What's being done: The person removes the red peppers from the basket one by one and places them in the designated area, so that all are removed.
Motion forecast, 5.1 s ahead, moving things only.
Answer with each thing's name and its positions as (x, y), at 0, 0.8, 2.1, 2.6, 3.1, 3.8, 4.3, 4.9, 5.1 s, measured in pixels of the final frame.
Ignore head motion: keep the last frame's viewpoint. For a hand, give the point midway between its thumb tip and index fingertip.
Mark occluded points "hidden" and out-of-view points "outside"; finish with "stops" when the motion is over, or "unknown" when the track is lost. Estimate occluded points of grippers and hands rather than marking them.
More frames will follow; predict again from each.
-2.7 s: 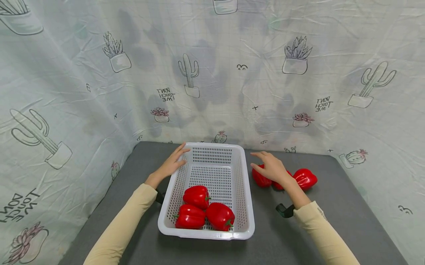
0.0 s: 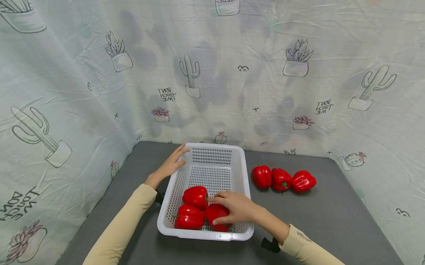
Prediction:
red bell pepper: (218, 217) (219, 217) (228, 202) (240, 191) (255, 189) (272, 193) (282, 200) (295, 204) (299, 204)
right hand: (208, 214) (209, 220) (220, 203) (235, 194) (249, 190) (268, 194) (277, 200) (291, 202) (295, 201)

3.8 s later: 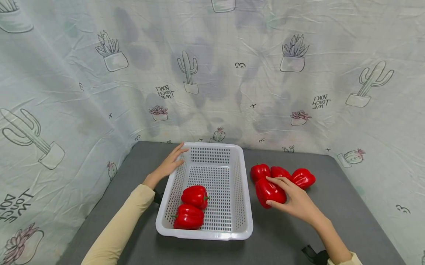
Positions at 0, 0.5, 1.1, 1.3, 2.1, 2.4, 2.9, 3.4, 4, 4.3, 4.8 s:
red bell pepper: (270, 192) (280, 198) (292, 202) (297, 202) (311, 199) stops
right hand: (266, 193) (276, 198) (290, 200) (294, 199) (308, 196) (309, 196) (309, 196) (309, 192) (290, 179) (277, 175) (261, 172)

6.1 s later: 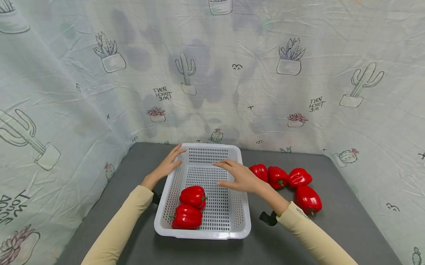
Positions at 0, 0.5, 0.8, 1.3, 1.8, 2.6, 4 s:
red bell pepper: (193, 197) (193, 197) (193, 197) (193, 197) (193, 197) (193, 195) (213, 179)
right hand: (213, 176) (201, 184) (197, 187) (193, 194) (190, 198) (191, 196) (214, 181)

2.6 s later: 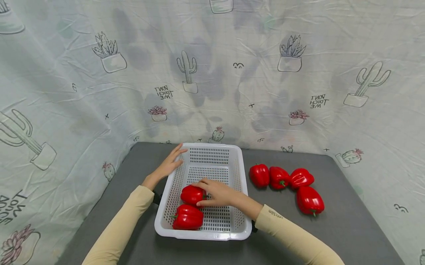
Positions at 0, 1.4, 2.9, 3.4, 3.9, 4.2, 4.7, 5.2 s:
red bell pepper: (193, 195) (213, 180) (252, 172) (260, 177) (269, 179) (273, 185) (279, 191) (282, 195)
right hand: (191, 197) (214, 182) (254, 174) (262, 178) (272, 183) (277, 189) (281, 195) (284, 198)

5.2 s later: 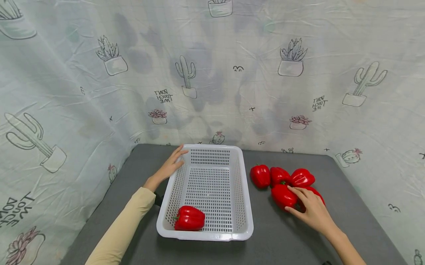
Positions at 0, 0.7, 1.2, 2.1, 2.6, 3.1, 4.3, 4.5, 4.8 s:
right hand: (287, 200) (289, 202) (289, 202) (281, 195) (267, 188) (250, 183) (213, 187) (208, 189) (199, 190)

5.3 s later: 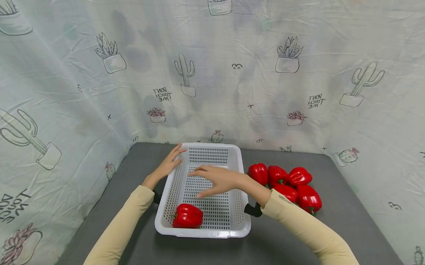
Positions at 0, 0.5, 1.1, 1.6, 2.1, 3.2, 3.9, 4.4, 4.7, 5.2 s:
red bell pepper: (188, 216) (188, 216) (188, 216) (188, 216) (188, 216) (187, 216) (189, 205) (194, 197) (200, 192) (212, 184)
right hand: (190, 188) (183, 194) (180, 199) (178, 208) (180, 213) (180, 216) (183, 207) (190, 199) (196, 193) (209, 185)

